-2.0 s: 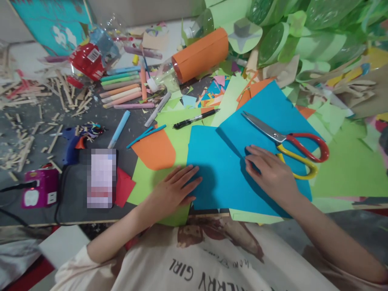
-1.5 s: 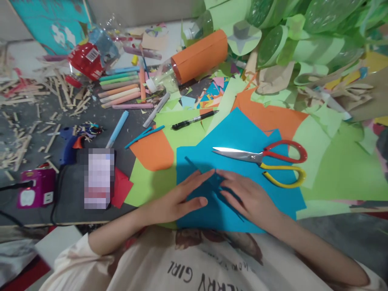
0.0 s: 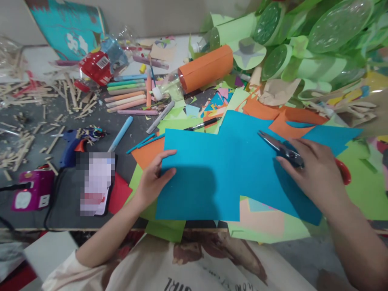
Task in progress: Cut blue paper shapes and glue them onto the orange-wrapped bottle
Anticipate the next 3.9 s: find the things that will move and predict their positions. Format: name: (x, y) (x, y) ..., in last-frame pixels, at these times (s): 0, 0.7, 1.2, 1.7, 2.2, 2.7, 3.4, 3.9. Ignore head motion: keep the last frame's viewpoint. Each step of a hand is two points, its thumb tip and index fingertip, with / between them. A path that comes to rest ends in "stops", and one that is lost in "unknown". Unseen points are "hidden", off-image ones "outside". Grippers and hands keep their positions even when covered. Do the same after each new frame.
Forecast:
left hand: (174, 168)/(174, 153) (179, 174)/(184, 160) (203, 201)/(209, 181) (200, 178)/(202, 154) (203, 180)/(201, 153) (200, 175)/(204, 155) (201, 175)/(201, 151) (201, 174)/(201, 151)
right hand: (276, 156)/(281, 138) (228, 143)/(218, 140) (229, 155)/(214, 154) (225, 161)/(214, 157) (214, 176)/(212, 151) (214, 175)/(213, 157) (213, 176)/(214, 153) (213, 176)/(213, 152)

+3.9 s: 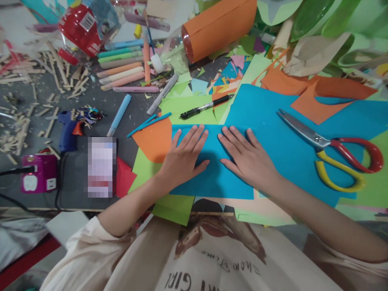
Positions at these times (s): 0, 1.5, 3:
left hand: (207, 158)/(207, 133) (213, 158)/(208, 133) (204, 150)/(204, 129)
right hand: (220, 161)/(223, 133) (234, 143)/(225, 136) (238, 140)/(240, 131)

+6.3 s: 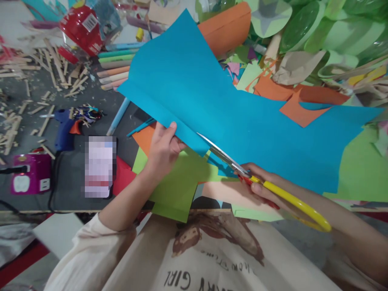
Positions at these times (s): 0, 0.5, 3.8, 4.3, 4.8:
scissors with red and yellow handles: (253, 179) (252, 179) (243, 185) stops
smaller blue paper sheet: (181, 85) (181, 85) hidden (214, 122) (228, 132)
right hand: (244, 188)/(236, 184) (245, 186)/(234, 182) (232, 195)/(225, 184) (244, 196)/(227, 186) (245, 195)/(227, 187)

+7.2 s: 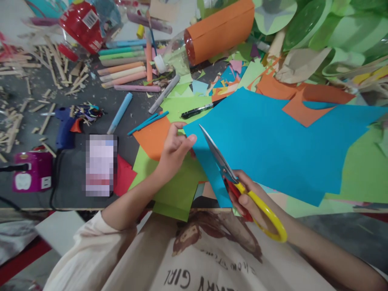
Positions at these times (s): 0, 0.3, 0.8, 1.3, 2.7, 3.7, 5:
scissors with red and yellow handles: (238, 184) (236, 187) hidden hidden (279, 129) stops
blue paper strip: hidden hidden (206, 169) (200, 160) (222, 132) (225, 144) (223, 128)
left hand: (200, 135)/(193, 134) (199, 132)/(179, 153) (205, 136)/(185, 154) (191, 127)/(186, 142) (209, 134)/(197, 149) (218, 138)/(207, 139) (202, 132)/(205, 126)

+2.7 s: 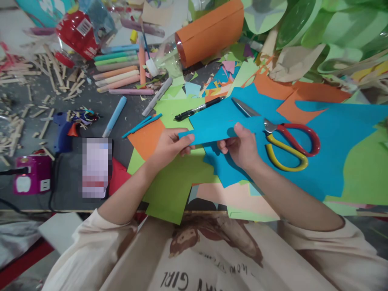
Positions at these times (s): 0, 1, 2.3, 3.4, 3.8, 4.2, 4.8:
blue paper strip: (212, 134) (215, 147) (214, 130) stops
left hand: (199, 136)/(188, 151) (206, 141)/(199, 142) (194, 135)/(197, 128) (198, 137)/(199, 131) (199, 137)/(199, 131) (194, 131)/(193, 125) (191, 126)/(185, 122)

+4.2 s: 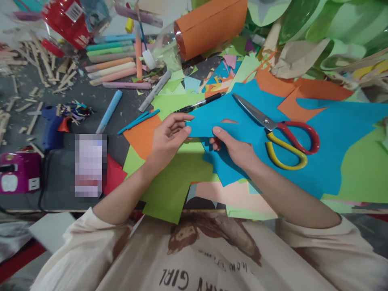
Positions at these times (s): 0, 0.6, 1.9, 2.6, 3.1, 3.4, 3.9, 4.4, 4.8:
blue paper strip: (215, 129) (216, 128) (206, 130) (202, 138) (199, 143) (199, 143) (202, 133) (203, 133) (204, 130)
left hand: (194, 128)/(193, 121) (190, 123)/(184, 118) (202, 130)/(194, 132) (203, 133)/(196, 135) (208, 141)/(203, 140) (212, 144)/(205, 143) (194, 127)/(199, 124) (201, 133)/(199, 128) (198, 130)/(196, 125)
right hand: (209, 125)/(210, 143) (211, 124)/(211, 141) (205, 135)/(207, 146) (212, 137)/(211, 141) (208, 142)/(215, 148) (207, 141)/(206, 152) (210, 132)/(216, 148) (210, 131)/(219, 145) (219, 125)/(218, 133)

